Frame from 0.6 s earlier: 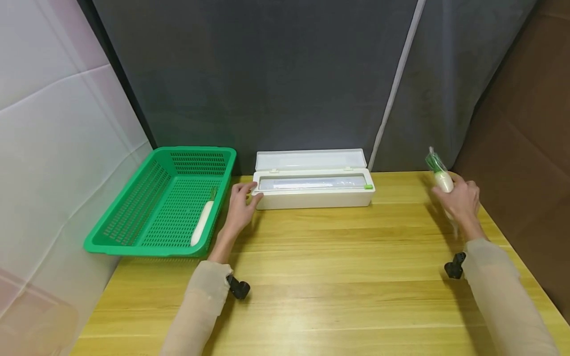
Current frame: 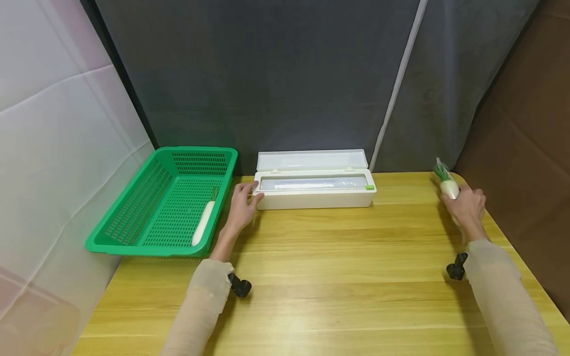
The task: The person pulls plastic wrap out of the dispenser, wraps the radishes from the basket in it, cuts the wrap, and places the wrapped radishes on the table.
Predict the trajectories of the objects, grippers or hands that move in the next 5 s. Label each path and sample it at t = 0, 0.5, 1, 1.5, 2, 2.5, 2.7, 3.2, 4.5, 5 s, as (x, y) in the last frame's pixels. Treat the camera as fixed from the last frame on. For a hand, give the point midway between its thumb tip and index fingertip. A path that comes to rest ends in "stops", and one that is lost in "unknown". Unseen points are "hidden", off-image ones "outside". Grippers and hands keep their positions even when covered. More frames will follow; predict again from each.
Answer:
plastic-wrapped white radish: (451, 191) (451, 195) (452, 196) (455, 204) stops
right hand: (436, 192) (438, 196) (442, 192) (426, 184) (401, 181) (375, 179) (363, 181) (346, 188) (346, 184) (347, 178)

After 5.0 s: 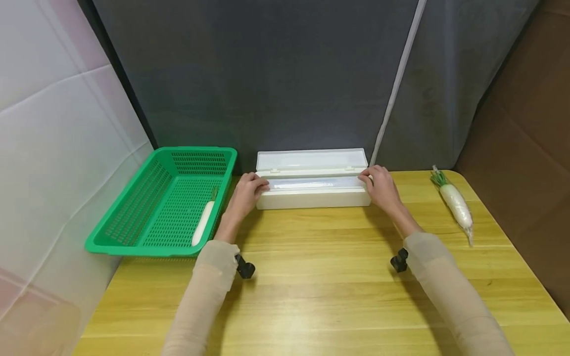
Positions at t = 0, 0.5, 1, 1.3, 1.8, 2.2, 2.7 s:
sheet of clear plastic wrap: (314, 185) (314, 182) (313, 179) (313, 177) (313, 173) (314, 170) (314, 166)
left hand: (257, 185) (254, 180) (253, 174) (253, 170) (251, 162) (250, 156) (248, 148)
right hand: (347, 177) (347, 171) (348, 168) (350, 165) (352, 158) (355, 152) (359, 143)

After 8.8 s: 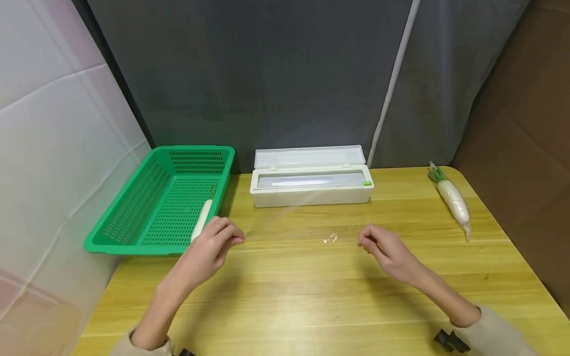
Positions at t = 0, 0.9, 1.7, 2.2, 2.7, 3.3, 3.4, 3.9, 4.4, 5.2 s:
sheet of clear plastic wrap: (308, 217) (312, 229) (313, 233) stops
left hand: (231, 240) (244, 264) (252, 273) (252, 272) (253, 272) (253, 273) (254, 275) (249, 263) (239, 234) (205, 203)
right hand: (348, 242) (351, 263) (355, 267) (352, 257) stops

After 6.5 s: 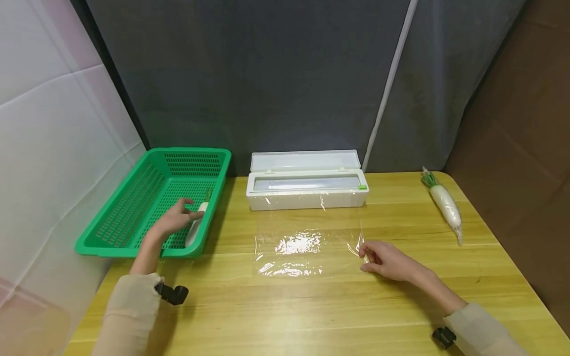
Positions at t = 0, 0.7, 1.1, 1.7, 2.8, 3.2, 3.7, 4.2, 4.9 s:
white radish with green top: (198, 222) (197, 221) (197, 215) (200, 202) (212, 186) (228, 188) (255, 195) (281, 209) (309, 223)
left hand: (187, 206) (189, 221) (191, 217) (190, 203) (201, 188) (216, 190) (242, 201) (268, 212) (294, 224)

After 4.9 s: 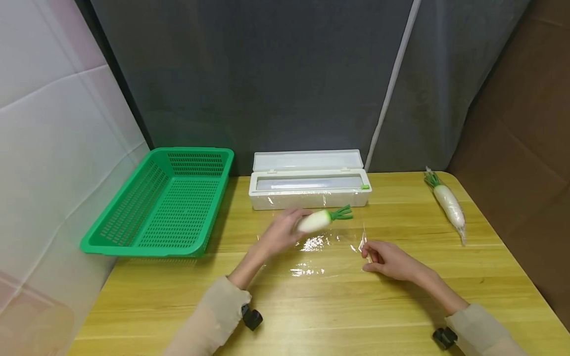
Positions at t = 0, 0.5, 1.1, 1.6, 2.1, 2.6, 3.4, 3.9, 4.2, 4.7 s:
white radish with green top: (312, 222) (320, 230) (319, 231) (316, 232) stops
sheet of clear plastic wrap: (311, 238) (311, 239) (311, 238) (311, 238) (311, 238) (311, 238) (311, 237) (312, 235) (312, 232) (312, 226)
left hand: (296, 224) (305, 229) (304, 230) (299, 233) (296, 234) (283, 234) (259, 259) (251, 268) (250, 262) (249, 247)

